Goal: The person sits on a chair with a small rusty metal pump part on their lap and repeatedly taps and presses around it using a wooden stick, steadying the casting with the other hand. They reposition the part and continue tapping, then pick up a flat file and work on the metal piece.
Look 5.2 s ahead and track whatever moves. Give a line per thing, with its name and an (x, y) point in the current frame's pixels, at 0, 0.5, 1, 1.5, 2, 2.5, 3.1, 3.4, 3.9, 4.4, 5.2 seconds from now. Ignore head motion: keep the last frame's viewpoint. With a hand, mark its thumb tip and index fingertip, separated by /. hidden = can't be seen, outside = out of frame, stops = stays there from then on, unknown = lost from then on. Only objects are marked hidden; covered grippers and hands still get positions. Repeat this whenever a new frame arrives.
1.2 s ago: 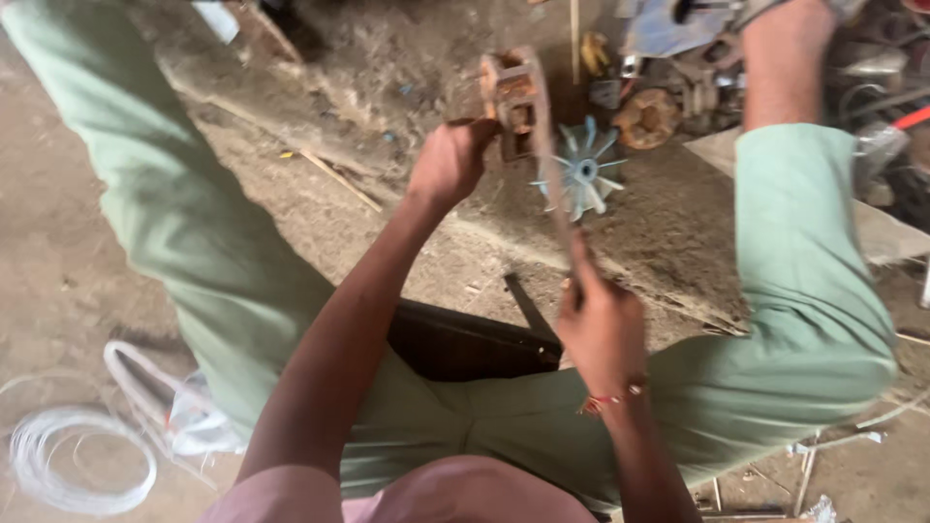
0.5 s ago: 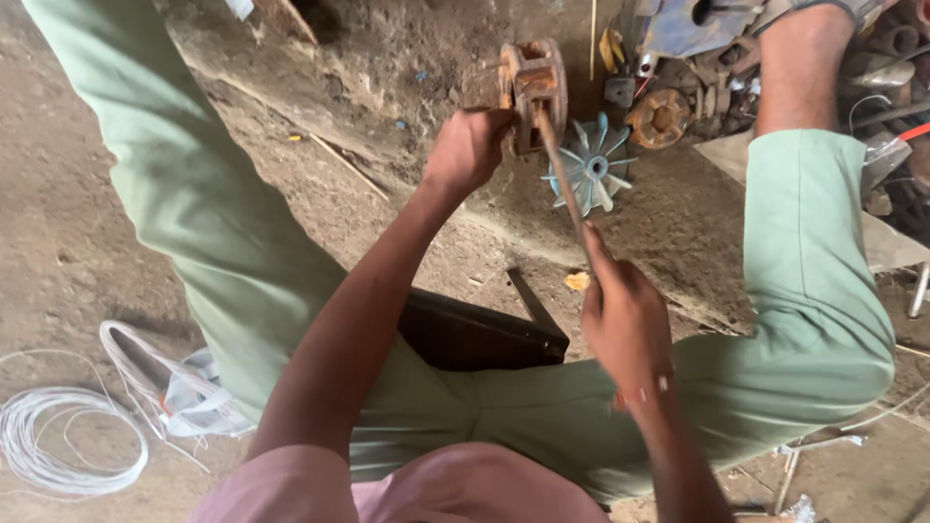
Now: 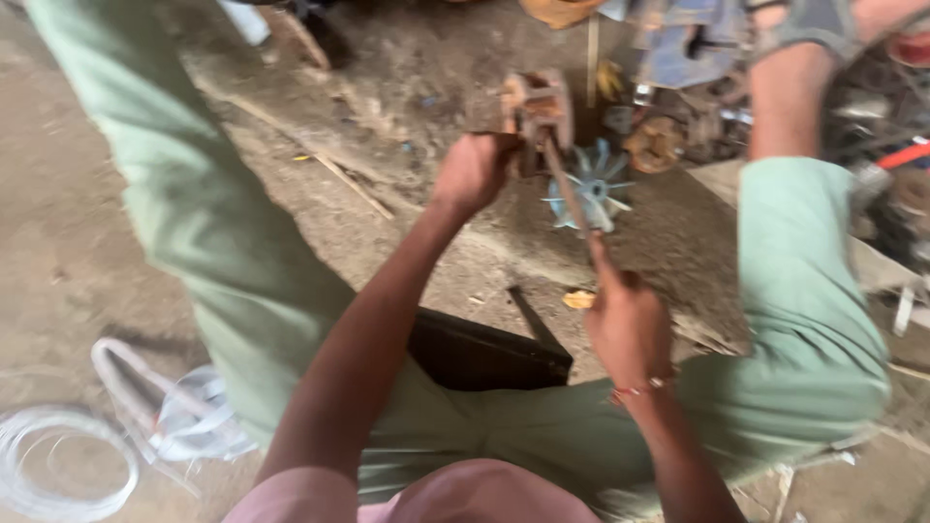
long flat metal file: (575, 214) (567, 220) (580, 170) (571, 187) (582, 200) (591, 188) (616, 189) (601, 178) (598, 212) (594, 208) (595, 200)
left hand: (511, 142)/(521, 144) (515, 149)/(524, 141) (504, 124)/(518, 123) (504, 119)/(519, 117) (514, 126)/(520, 121) (511, 136)/(523, 138) (519, 131)/(526, 130) (523, 132)/(527, 137) (523, 125)/(526, 118) (518, 132)/(525, 125) (525, 148)/(526, 141)
right hand: (604, 292)/(596, 224) (582, 302)/(583, 236) (608, 296)/(607, 238) (614, 289)/(602, 235) (610, 292)/(598, 226) (627, 291)/(618, 238) (624, 286)/(613, 295) (621, 272)/(628, 288) (620, 274)/(640, 279) (605, 261)/(628, 280) (610, 257)/(630, 274)

